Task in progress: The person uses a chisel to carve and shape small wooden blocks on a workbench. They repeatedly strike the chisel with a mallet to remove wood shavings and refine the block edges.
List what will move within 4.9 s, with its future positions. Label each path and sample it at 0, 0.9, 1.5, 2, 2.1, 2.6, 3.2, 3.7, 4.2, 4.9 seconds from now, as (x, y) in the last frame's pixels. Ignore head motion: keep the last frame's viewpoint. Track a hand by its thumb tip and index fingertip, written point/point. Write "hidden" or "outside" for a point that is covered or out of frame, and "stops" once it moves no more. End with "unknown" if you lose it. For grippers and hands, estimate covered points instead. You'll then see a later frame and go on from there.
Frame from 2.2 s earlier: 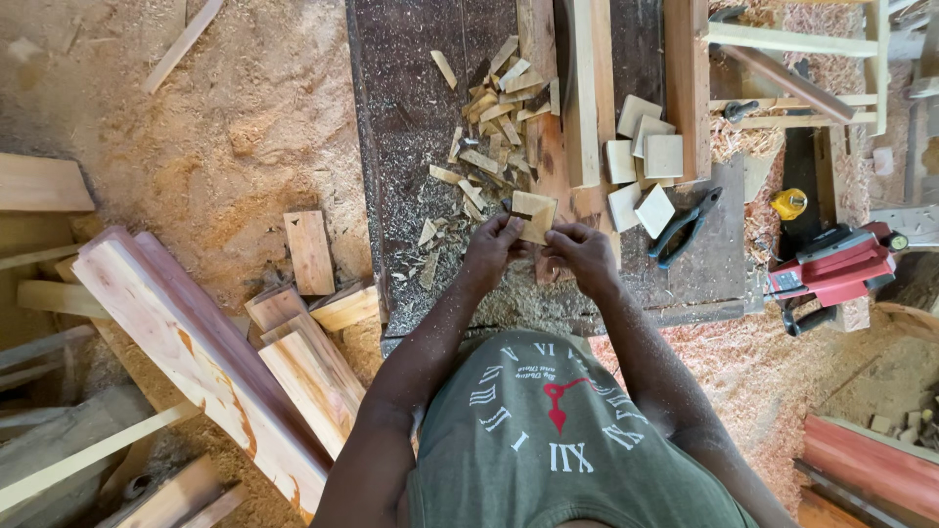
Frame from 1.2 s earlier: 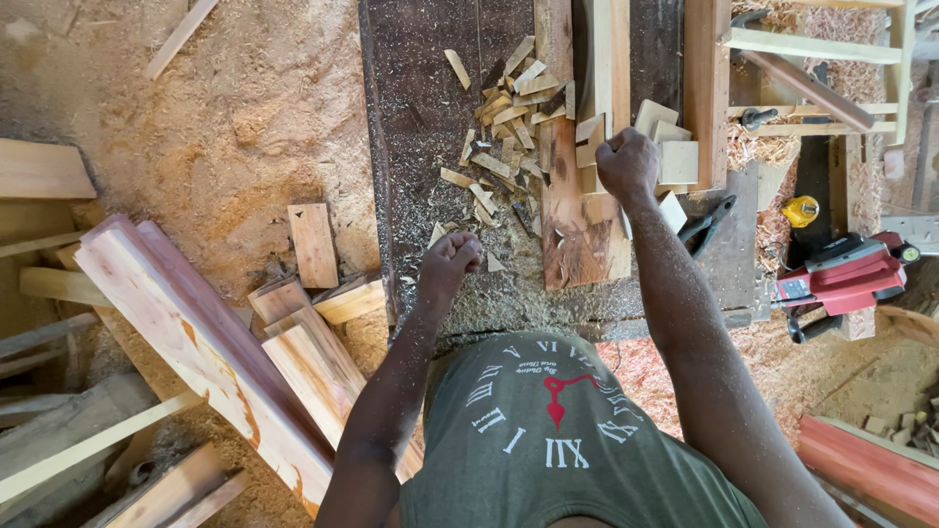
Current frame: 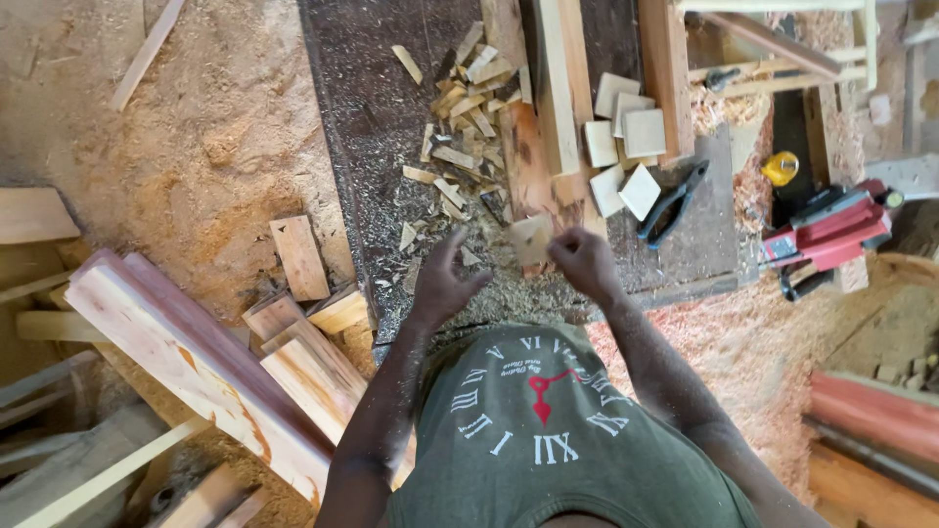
beveled square wooden block: (531, 239) (441, 276) stops
square wooden block with one dark face: (640, 192) (587, 246) (525, 241) (560, 176) (555, 156) (548, 148) (545, 126) (544, 106) (544, 86) (520, 283)
left hand: (491, 276)/(462, 230) (531, 285)/(514, 242) (514, 239)/(516, 234) (470, 249)/(470, 246) (455, 250)/(458, 247) (429, 252)/(429, 246) (409, 251)/(407, 245) (407, 252)/(406, 249) (404, 258)/(403, 257) (484, 286)/(470, 248)
right hand: (554, 248)/(556, 252) (611, 250)/(602, 245) (550, 257)/(546, 253) (575, 187)/(590, 185) (570, 173)/(582, 173) (561, 157)/(573, 159) (561, 136)/(572, 140) (560, 118)/(569, 124) (558, 96)/(567, 102) (539, 265)/(537, 266)

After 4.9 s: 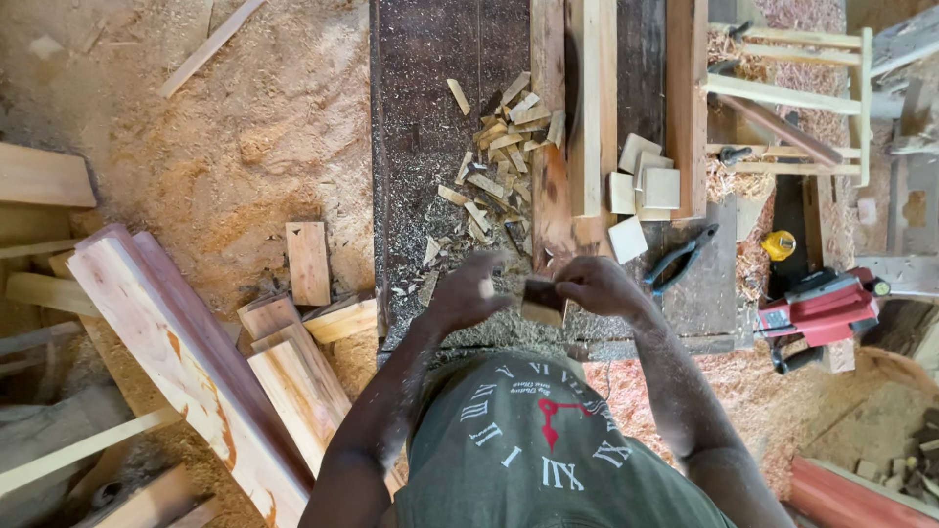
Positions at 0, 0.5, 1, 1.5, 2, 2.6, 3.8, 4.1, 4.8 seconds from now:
square wooden block with one dark face: (543, 301) (532, 250) (588, 197) (587, 171) (588, 150) (587, 118) (531, 255) (566, 222) (585, 176)
left hand: (509, 298)/(500, 261) (521, 253)/(526, 256) (519, 266)/(518, 269) (489, 260)/(490, 260) (474, 259)/(474, 257) (462, 261)/(461, 257) (517, 253)/(524, 256) (519, 249)/(518, 245) (478, 258)/(478, 255)
right hand: (561, 288)/(558, 290) (556, 269)/(551, 266) (602, 207)/(605, 210) (602, 185)/(606, 189) (603, 160)/(605, 166) (600, 131)/(603, 136) (557, 271)/(553, 271) (584, 235)/(585, 239) (598, 189)/(602, 199)

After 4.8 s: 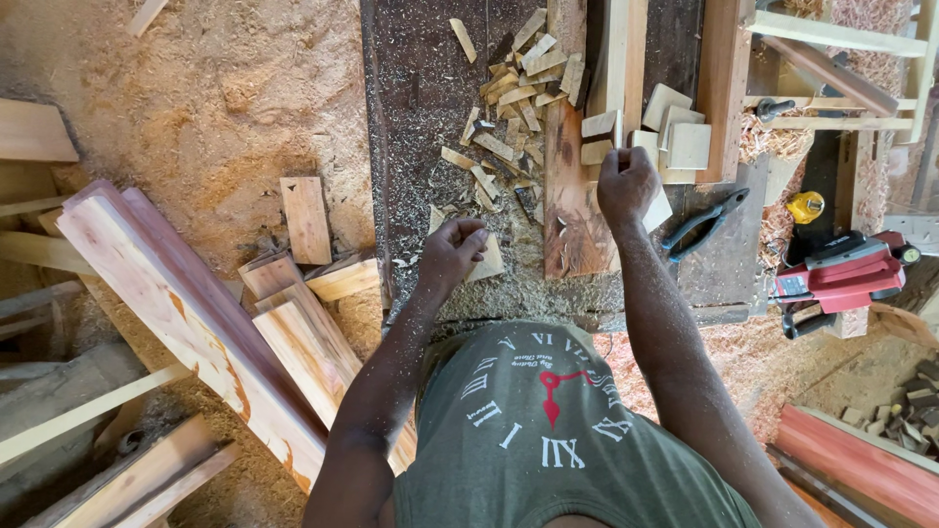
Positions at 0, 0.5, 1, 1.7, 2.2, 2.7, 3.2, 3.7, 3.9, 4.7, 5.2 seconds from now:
square wooden block with one dark face: (600, 136) (598, 125) (598, 125) (609, 65) (566, 245) (542, 230) (544, 216) (594, 151) (597, 143) (599, 104) (599, 98)
left hand: (482, 234)/(482, 228) (471, 234)/(471, 228) (466, 233)/(467, 228) (464, 237)/(463, 232) (524, 248)/(514, 209) (522, 229)/(525, 222) (524, 219)/(527, 214) (512, 238)/(513, 233) (501, 239)/(502, 234) (478, 238)/(479, 234) (470, 241)/(471, 236)
right hand: (614, 152)/(617, 163) (611, 141)/(615, 151) (609, 141)/(613, 152) (614, 84)/(618, 92) (597, 237)/(592, 236) (564, 250)/(556, 251) (562, 235)/(558, 237) (614, 160)/(614, 162) (616, 150)/(617, 154) (622, 110)/(622, 112) (619, 101)/(616, 104)

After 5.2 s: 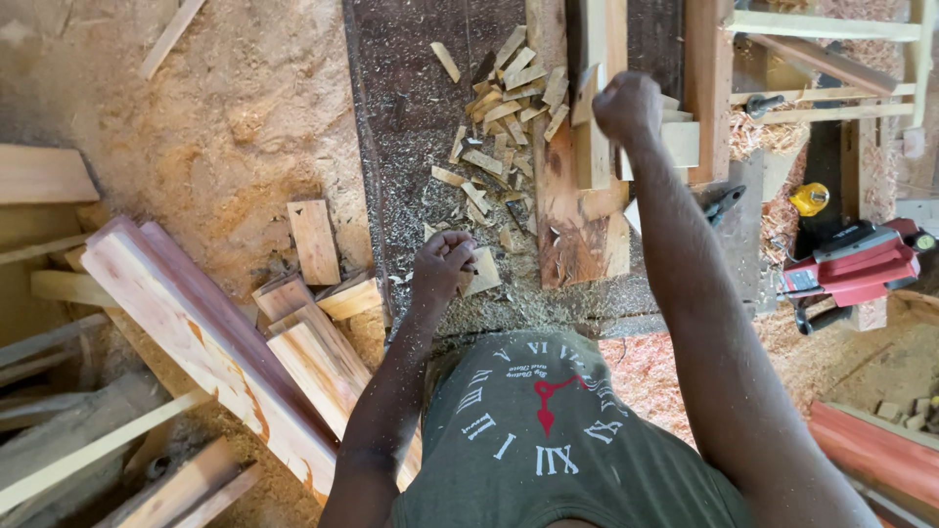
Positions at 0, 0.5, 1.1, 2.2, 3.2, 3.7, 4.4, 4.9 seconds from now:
square wooden block with one dark face: (587, 95) (553, 248) (501, 252) hidden (498, 262) stops
square wooden block with one dark face: (632, 216) (632, 216) hidden (576, 201) (586, 121) (583, 100) (587, 67) (567, 227)
left hand: (467, 244)/(468, 239) (561, 279)/(550, 216) (516, 270)/(501, 222) (532, 239)/(528, 230) (489, 237)/(489, 227) (476, 242)/(474, 233) (473, 249)/(471, 237) (489, 257)/(482, 236)
right hand: (607, 96)/(605, 100) (575, 252)/(576, 257) (664, 201)/(661, 196) (592, 211)/(597, 212) (599, 139)/(609, 142) (600, 116)/(608, 120) (601, 82)/(609, 86) (592, 225)/(593, 224)

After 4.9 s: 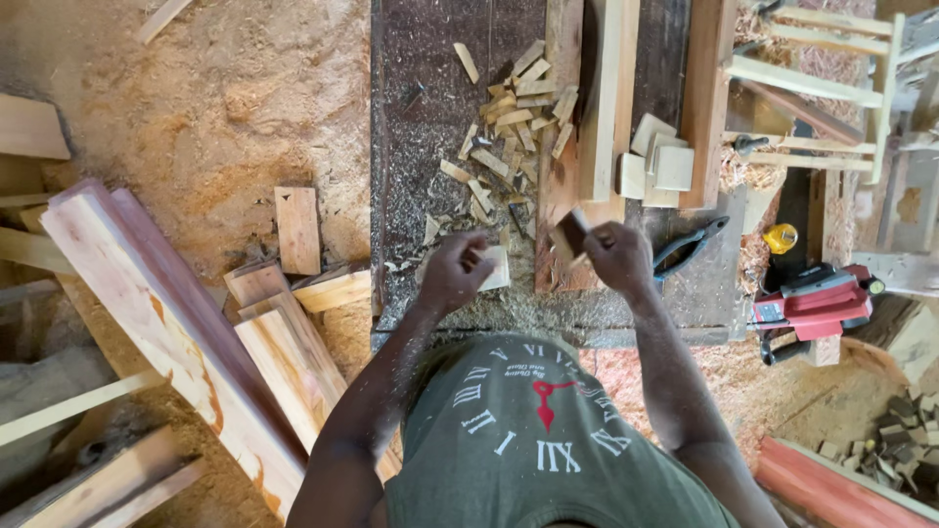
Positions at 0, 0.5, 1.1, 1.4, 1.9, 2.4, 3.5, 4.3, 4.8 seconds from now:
square wooden block with one dark face: (571, 235) (538, 243) (589, 180) (590, 162) (594, 137) (592, 118) (586, 175) (537, 240) (586, 170)
left hand: (492, 261)/(485, 241) (524, 244)/(526, 245) (521, 246)/(520, 243) (503, 249)/(502, 246) (487, 241)/(488, 235) (482, 244)/(481, 240) (476, 243)/(476, 236) (529, 238)/(533, 234) (516, 243)/(516, 242)
right hand: (591, 236)/(592, 236) (555, 259)/(549, 255) (608, 190)/(610, 193) (607, 173)/(610, 176) (609, 150)/(611, 153) (608, 131)/(611, 134) (604, 179)/(607, 199) (562, 258)/(556, 255) (606, 180)/(608, 185)

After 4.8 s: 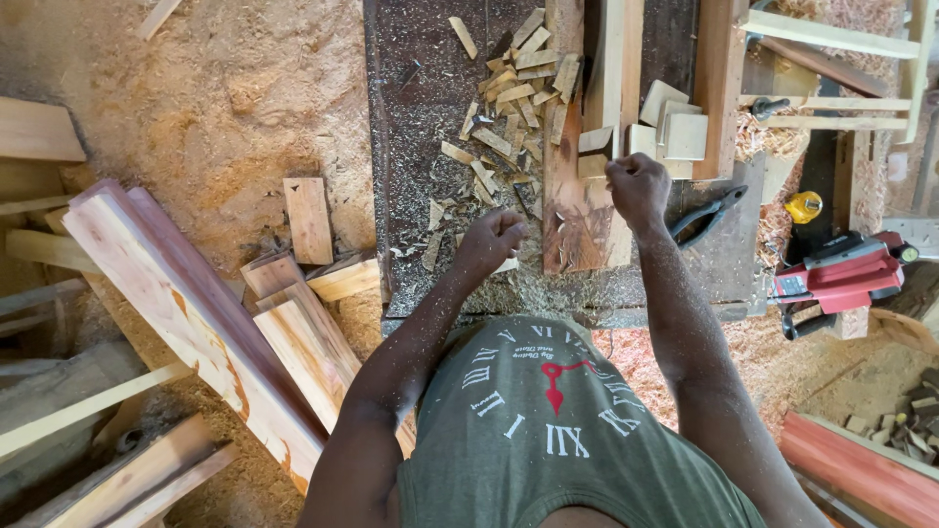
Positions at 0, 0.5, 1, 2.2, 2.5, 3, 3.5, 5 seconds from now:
square wooden block with one dark face: (594, 153) (598, 130) (597, 117) (593, 165) (554, 260) (546, 219) (606, 149) (601, 87)
left hand: (522, 226)/(522, 225) (500, 221)/(500, 217) (489, 224)/(488, 219) (485, 227)/(483, 221) (547, 262)/(547, 225) (533, 219)/(538, 220) (526, 238)/(525, 236) (490, 229)/(491, 226)
right hand: (614, 163)/(616, 168) (614, 146)/(617, 154) (615, 131)/(618, 138) (607, 173)/(614, 198) (578, 245)/(572, 245) (564, 241)/(558, 240) (622, 159)/(624, 163) (620, 96)/(624, 101)

